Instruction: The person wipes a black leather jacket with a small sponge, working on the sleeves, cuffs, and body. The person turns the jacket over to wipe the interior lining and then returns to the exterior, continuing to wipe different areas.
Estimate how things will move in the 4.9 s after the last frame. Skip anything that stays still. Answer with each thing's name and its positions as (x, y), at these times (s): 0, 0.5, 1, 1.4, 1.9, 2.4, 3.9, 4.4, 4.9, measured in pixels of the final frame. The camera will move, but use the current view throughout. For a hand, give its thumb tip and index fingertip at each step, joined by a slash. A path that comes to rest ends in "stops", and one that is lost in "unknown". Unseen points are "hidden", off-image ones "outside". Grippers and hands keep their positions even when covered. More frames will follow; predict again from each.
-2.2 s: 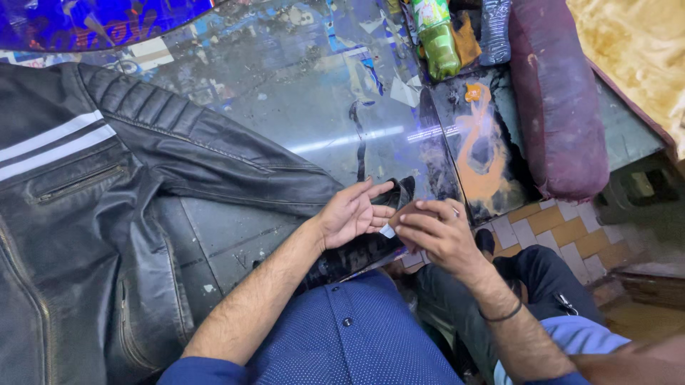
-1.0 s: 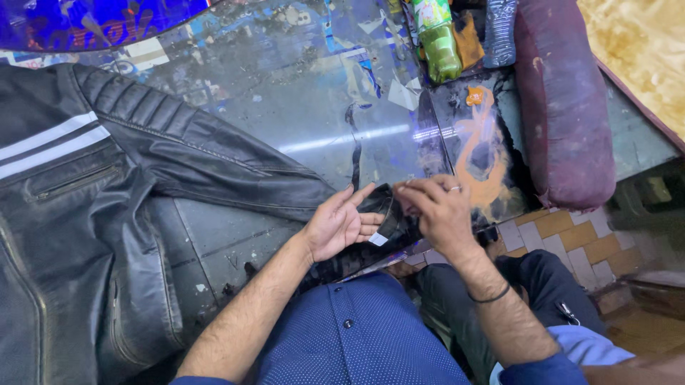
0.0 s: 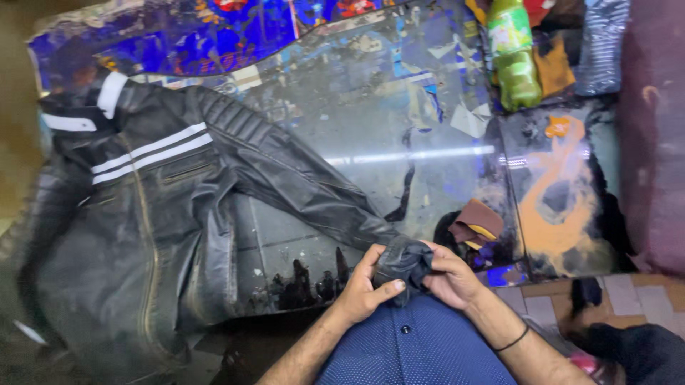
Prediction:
black leather jacket with white stripes: (161, 219) (153, 238) (141, 248) (145, 238) (86, 257) (103, 240) (113, 185) (98, 227) (141, 214)
left hand: (402, 285)/(400, 255) (379, 287)/(374, 269) (349, 291)/(352, 275) (292, 306)/(273, 282) (180, 325)/(148, 298) (71, 269)/(81, 241) (10, 282)/outside outside (16, 232)/(28, 230)
right hand: (431, 260)/(407, 245) (415, 284)/(417, 262) (423, 266)/(433, 246) (404, 280)/(372, 261) (175, 243)/(157, 209) (185, 243)/(183, 206) (233, 287)/(265, 251) (119, 268)/(122, 241) (20, 250)/(24, 232)

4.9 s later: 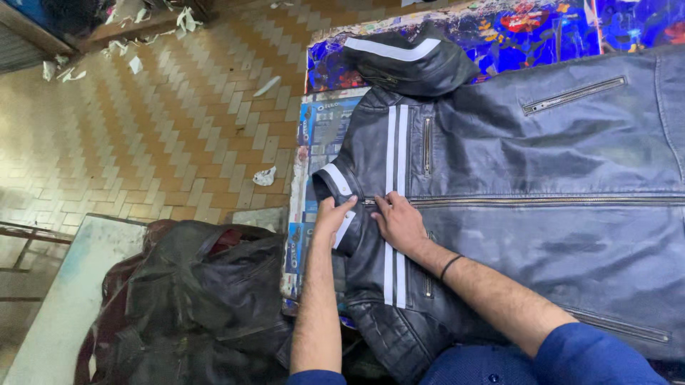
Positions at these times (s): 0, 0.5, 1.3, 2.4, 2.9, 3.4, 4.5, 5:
black leather jacket with white stripes: (514, 201) (500, 200) (466, 199) (475, 207) (488, 202) (528, 53) (471, 179) (496, 198)
left hand: (357, 196)/(356, 196) (356, 214)/(352, 199) (307, 181)/(298, 188) (315, 222)/(312, 214) (314, 144)/(309, 129) (239, 101)/(238, 90) (451, 287)/(453, 261) (375, 243)/(366, 226)
right hand: (374, 213)/(378, 196) (375, 210)/(381, 208) (473, 195)/(467, 193) (653, 228)/outside outside outside (534, 265)/(525, 236) (546, 359)/(537, 335)

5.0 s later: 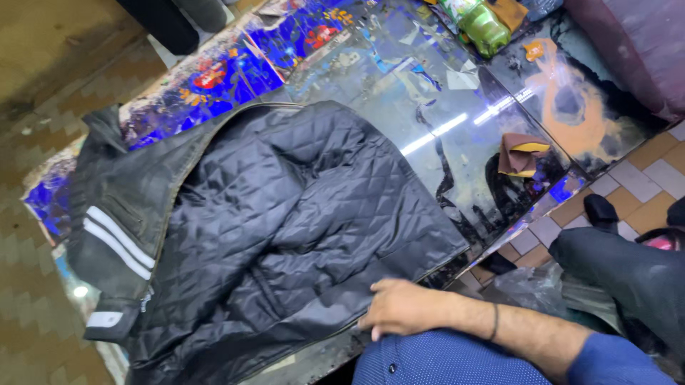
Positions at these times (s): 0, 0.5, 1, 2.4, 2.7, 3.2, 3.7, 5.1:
black leather jacket with white stripes: (262, 241) (306, 215) stops
small yellow and brown sponge: (521, 155) (521, 155) (549, 141) (449, 152) (494, 127) (431, 114) (495, 169) (497, 199)
left hand: (223, 330)/(206, 321) (422, 217)/(419, 195) (437, 163)/(420, 146) (427, 151)/(421, 140) (446, 143)/(436, 131) (443, 153)/(429, 141) (439, 160)/(427, 149) (471, 229)/(467, 209)
right hand: (374, 332)/(362, 317) (529, 176)/(547, 121) (574, 117)/(553, 117) (466, 146)/(444, 142) (499, 133)/(483, 127) (430, 112)/(436, 100) (495, 172)/(486, 161) (496, 200)/(489, 181)

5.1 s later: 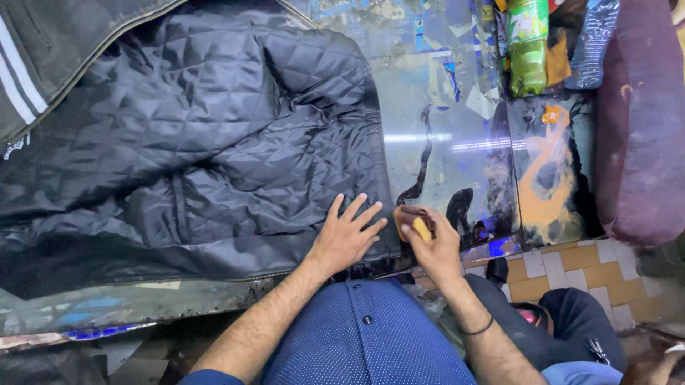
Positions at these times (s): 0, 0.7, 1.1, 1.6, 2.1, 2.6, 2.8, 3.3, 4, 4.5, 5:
black leather jacket with white stripes: (177, 150) (177, 150) (177, 150) (177, 150) (177, 150) (177, 150) (177, 150) (177, 150) (177, 150) (253, 141) (231, 150)
small yellow and brown sponge: (414, 225) (402, 239) (407, 267) (382, 258) (417, 225) (410, 187) (410, 224) (397, 119) (550, 185) (575, 135) (557, 163)
left hand: (377, 240)/(384, 221) (366, 240)/(367, 223) (356, 243)/(366, 228) (350, 244)/(359, 229) (358, 243)/(368, 225) (375, 237)/(383, 225) (377, 234)/(384, 223) (380, 227)/(384, 219) (383, 189)/(383, 181) (377, 155)/(374, 141) (365, 109)/(342, 106)
right hand: (410, 226)/(414, 206) (398, 249)/(399, 233) (407, 277)/(403, 255) (399, 264)/(390, 244) (419, 243)/(408, 223) (417, 203)/(403, 192) (417, 221)/(397, 213) (407, 128)/(388, 117) (536, 189)/(549, 173) (578, 134)/(587, 130) (560, 166)/(570, 156)

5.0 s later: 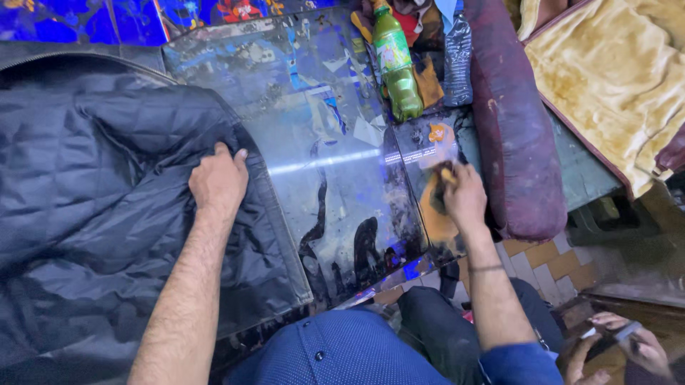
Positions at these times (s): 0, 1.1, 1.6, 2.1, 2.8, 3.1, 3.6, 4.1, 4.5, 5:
black leather jacket with white stripes: (96, 219) (67, 191) stops
small yellow and brown sponge: (446, 175) (329, 227) (260, 229) (297, 199) (275, 193) (176, 243) (158, 257) (195, 262) (412, 182) (446, 135)
left hand: (246, 151)/(222, 152) (260, 234)/(269, 202) (195, 264)/(198, 217) (215, 218)/(224, 181) (190, 216)/(204, 184) (159, 219)/(167, 182) (142, 213)/(153, 178) (96, 304)/(104, 279) (126, 325)/(121, 297) (139, 316)/(131, 291)
right hand: (449, 178)/(456, 167) (331, 237)/(329, 219) (286, 226)/(276, 212) (281, 204)/(283, 191) (272, 196)/(273, 184) (190, 245)/(187, 225) (179, 253)/(170, 248) (211, 267)/(202, 262) (414, 180)/(425, 164) (445, 129)/(452, 120)

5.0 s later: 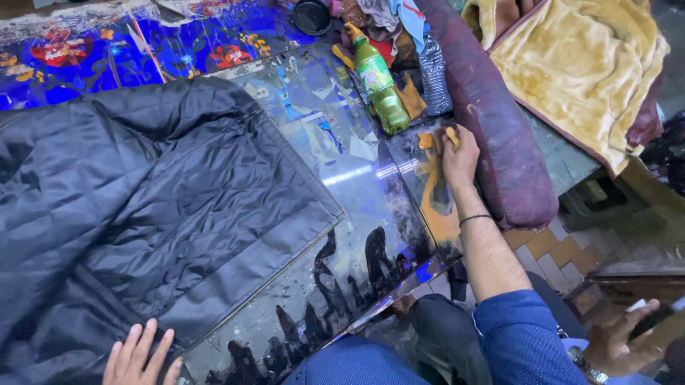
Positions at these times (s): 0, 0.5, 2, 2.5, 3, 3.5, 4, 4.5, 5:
small yellow and brown sponge: (449, 137) (451, 178) (469, 197) (471, 188) (246, 318) (172, 352) (220, 302) (246, 262) (220, 255)
left hand: (179, 355)/(169, 329) (180, 360)/(170, 332) (192, 362)/(181, 331) (181, 358)/(172, 331) outside/(99, 359) outside outside (155, 276)/(142, 256) (133, 271)/(129, 267)
right hand: (448, 132)/(453, 122) (458, 176)/(460, 166) (462, 197)/(465, 181) (466, 196)/(465, 187) (272, 322)/(251, 318) (177, 369)/(156, 363) (249, 300)/(231, 289) (241, 278)/(227, 271) (233, 258)/(223, 249)

